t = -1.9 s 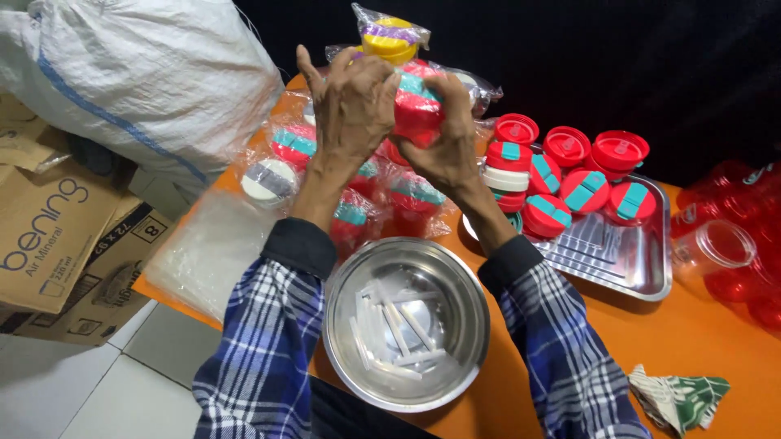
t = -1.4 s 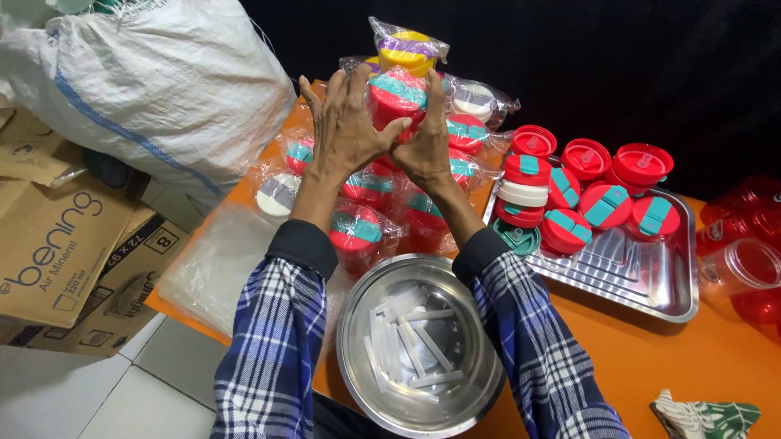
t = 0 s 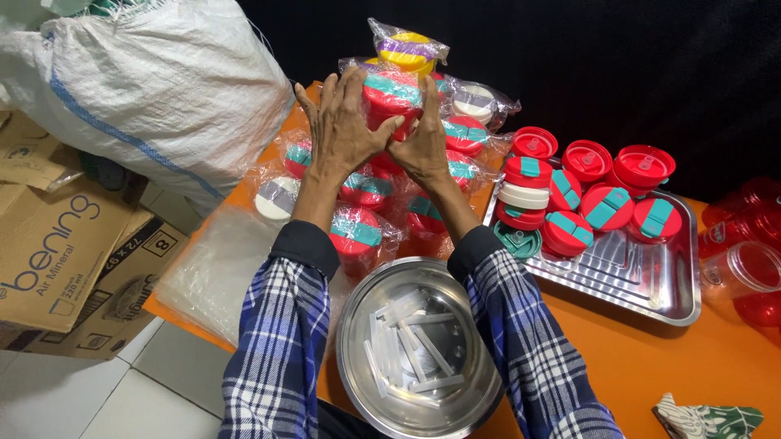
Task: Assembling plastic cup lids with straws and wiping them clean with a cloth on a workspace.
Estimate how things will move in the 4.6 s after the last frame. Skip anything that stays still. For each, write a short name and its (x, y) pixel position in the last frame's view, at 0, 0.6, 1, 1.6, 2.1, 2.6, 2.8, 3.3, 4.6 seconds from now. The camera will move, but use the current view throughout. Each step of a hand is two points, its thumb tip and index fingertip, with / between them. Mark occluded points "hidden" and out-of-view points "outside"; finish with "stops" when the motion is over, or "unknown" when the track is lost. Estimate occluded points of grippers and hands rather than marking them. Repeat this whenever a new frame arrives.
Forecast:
left hand: (398, 120)/(363, 70) (407, 121)/(366, 54) (407, 130)/(348, 44) (432, 186)/(390, 135) (565, 297)/(530, 281) (710, 414)/(659, 385) outside/(706, 405) outside outside/(744, 389)
right hand: (388, 123)/(427, 75) (395, 128)/(448, 71) (395, 129)/(464, 68) (433, 194)/(482, 133) (533, 278)/(534, 275) (665, 385)/(673, 400) (721, 412)/(739, 438) outside outside

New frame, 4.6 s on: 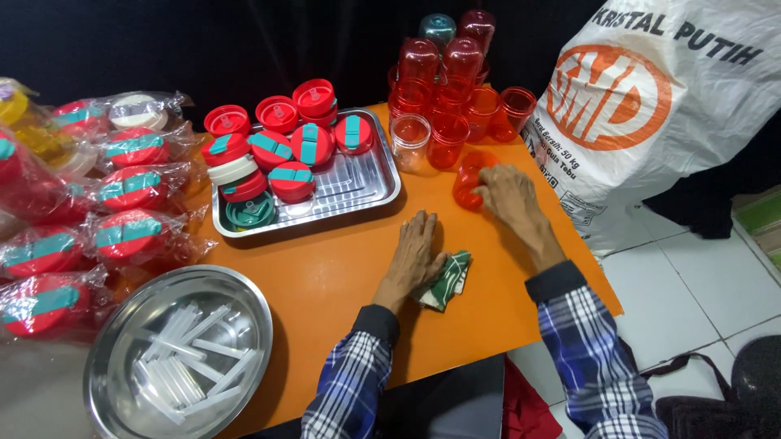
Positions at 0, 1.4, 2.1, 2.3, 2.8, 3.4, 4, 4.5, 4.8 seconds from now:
translucent red cup: (473, 180) (323, 251) (314, 255) (306, 258) (302, 258) (319, 268) (315, 272) (318, 267) (312, 269)
green and white patterned cloth: (445, 279) (368, 292) (345, 266) (339, 260) (313, 267) (332, 272) (333, 276) (321, 279) (346, 269)
left hand: (447, 255)/(435, 214) (320, 259)/(314, 247) (288, 246)/(290, 244) (279, 244)/(286, 242) (264, 247)/(280, 244) (285, 253)/(297, 240) (270, 253)/(291, 242) (277, 258)/(290, 235) (291, 248)/(297, 251)
right hand: (479, 191)/(483, 185) (373, 299)/(368, 293) (334, 277)/(332, 263) (337, 262)/(330, 256) (318, 322)/(308, 286) (304, 317)/(305, 263) (301, 326)/(305, 266) (301, 334)/(290, 262) (337, 316)/(346, 311)

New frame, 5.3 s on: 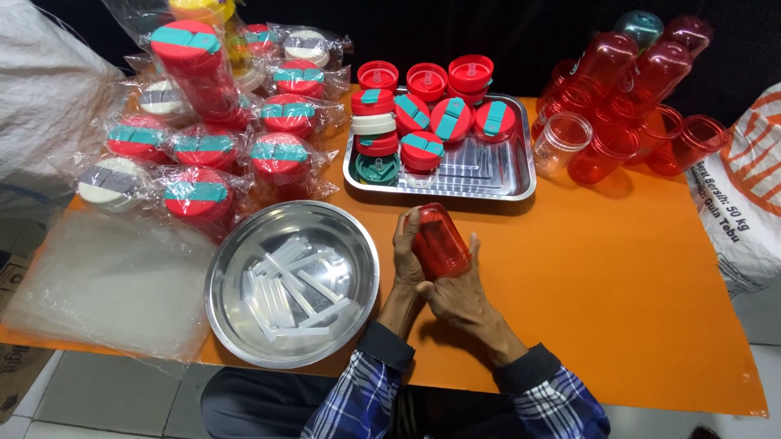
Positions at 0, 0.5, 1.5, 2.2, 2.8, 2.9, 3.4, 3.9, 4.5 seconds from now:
translucent red cup: (439, 241) (440, 240) (435, 233) (436, 234) (427, 226) (426, 226) (424, 226) (444, 241) (434, 231)
green and white patterned cloth: (444, 251) (444, 250) (437, 276) (435, 276) (439, 274) (447, 275) (527, 225) (464, 210) (450, 219)
left hand: (415, 214)/(424, 209) (409, 214)/(419, 210) (409, 214)/(418, 216) (413, 213)/(424, 213) (419, 205)/(416, 207) (414, 205)/(412, 208) (401, 205)/(409, 205) (441, 218)/(447, 217) (432, 212)/(441, 202)
right hand: (411, 294)/(418, 238) (406, 296)/(416, 236) (413, 296)/(413, 236) (423, 287)/(430, 247) (439, 253)/(426, 266) (429, 251)/(425, 259) (533, 224)/(533, 207) (459, 243)/(450, 217) (450, 258)/(445, 224)

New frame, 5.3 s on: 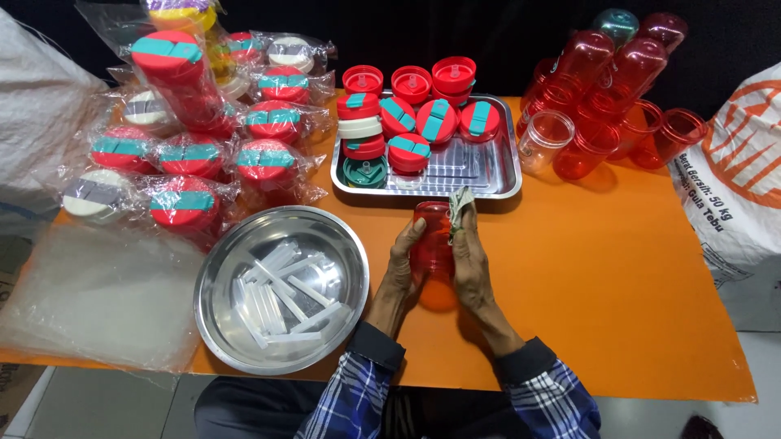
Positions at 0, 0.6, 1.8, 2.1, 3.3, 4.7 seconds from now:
green and white patterned cloth: (459, 210) (442, 221) (457, 212) (436, 226) (443, 219) (455, 269)
left hand: (424, 217)/(435, 212) (416, 218)/(423, 216) (439, 222)/(438, 212) (421, 218)/(422, 205) (437, 222)/(428, 208) (426, 222)/(426, 206)
right hand: (456, 236)/(463, 205) (437, 252)/(443, 216) (460, 225)/(458, 198) (441, 245)/(450, 212) (448, 235)/(454, 207) (450, 228)/(434, 237)

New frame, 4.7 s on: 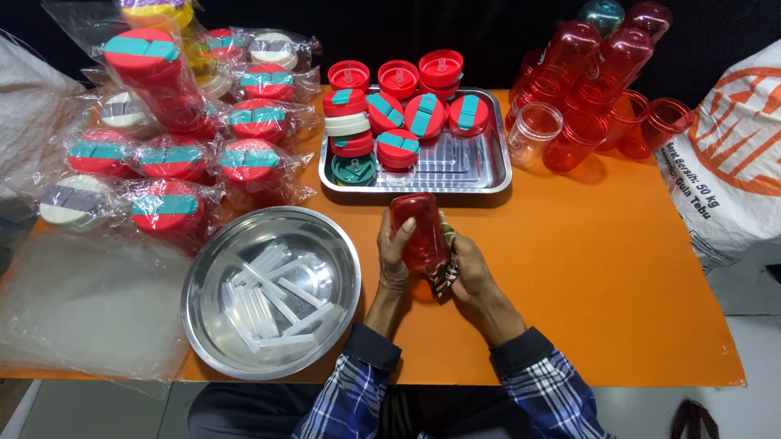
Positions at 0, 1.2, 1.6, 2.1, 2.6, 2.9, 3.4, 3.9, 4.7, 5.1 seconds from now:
translucent red cup: (420, 232) (413, 228) (435, 232) (489, 225) (546, 207) (540, 206) stops
green and white patterned cloth: (444, 266) (485, 276) (491, 270) (501, 259) stops
red lid with teal flap: (397, 148) (397, 148) (397, 148) (397, 148) (397, 148) (397, 148) (397, 148) (392, 148) (400, 151) (421, 201)
left hand: (415, 219)/(415, 203) (392, 218)/(394, 214) (415, 210)/(415, 223) (426, 222)/(439, 221) (467, 253)/(472, 238) (461, 248)/(467, 233) (406, 224)/(395, 203) (395, 216)/(382, 180) (405, 211)/(382, 182) (435, 231)/(380, 192)
right hand: (441, 223)/(424, 234) (479, 268)/(489, 274) (445, 265)/(473, 207) (469, 240)/(513, 202) (529, 204)/(581, 193) (518, 203)/(575, 189) (471, 208)/(489, 188) (380, 165)/(408, 133) (385, 162)/(416, 131) (448, 181)/(422, 175)

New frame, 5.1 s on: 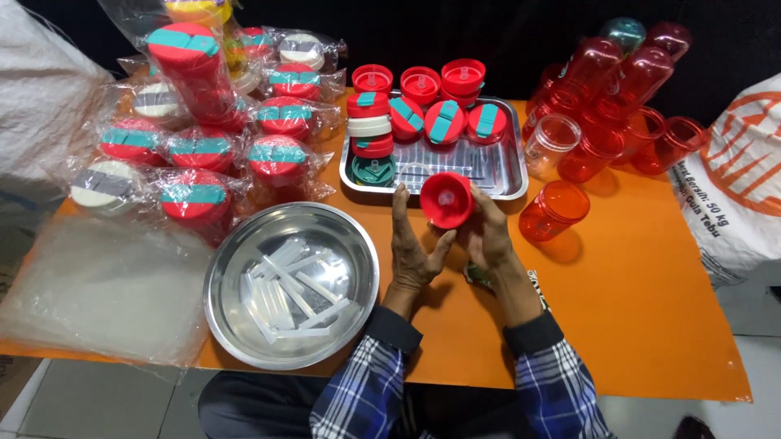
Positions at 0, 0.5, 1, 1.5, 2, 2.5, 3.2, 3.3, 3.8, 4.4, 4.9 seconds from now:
green and white patterned cloth: (481, 276) (481, 276) (497, 260) (501, 253) (440, 216) (431, 218) (436, 234) (452, 237) (447, 249) (426, 234) (471, 221)
red lid with teal flap: (445, 200) (443, 228) (442, 229) (436, 230) (429, 233) (442, 224) (446, 230) (443, 236) (447, 236) (436, 229) (432, 233)
left hand: (457, 230)/(406, 189) (465, 254)/(424, 201) (461, 249)/(428, 208) (444, 238)/(422, 208) (405, 214)/(435, 204) (409, 212)/(446, 217) (421, 211)/(453, 223) (425, 211)/(455, 223) (421, 213)/(448, 222) (404, 209)/(437, 221) (399, 204)/(434, 219)
right hand: (474, 182)/(446, 175) (467, 206)/(440, 222) (484, 289)/(498, 264) (499, 259)/(501, 253) (450, 229)/(442, 225) (433, 271)/(428, 236) (450, 273)/(434, 238) (462, 259)/(445, 232) (461, 264)/(440, 232) (443, 250)/(438, 245) (479, 226)/(476, 210)

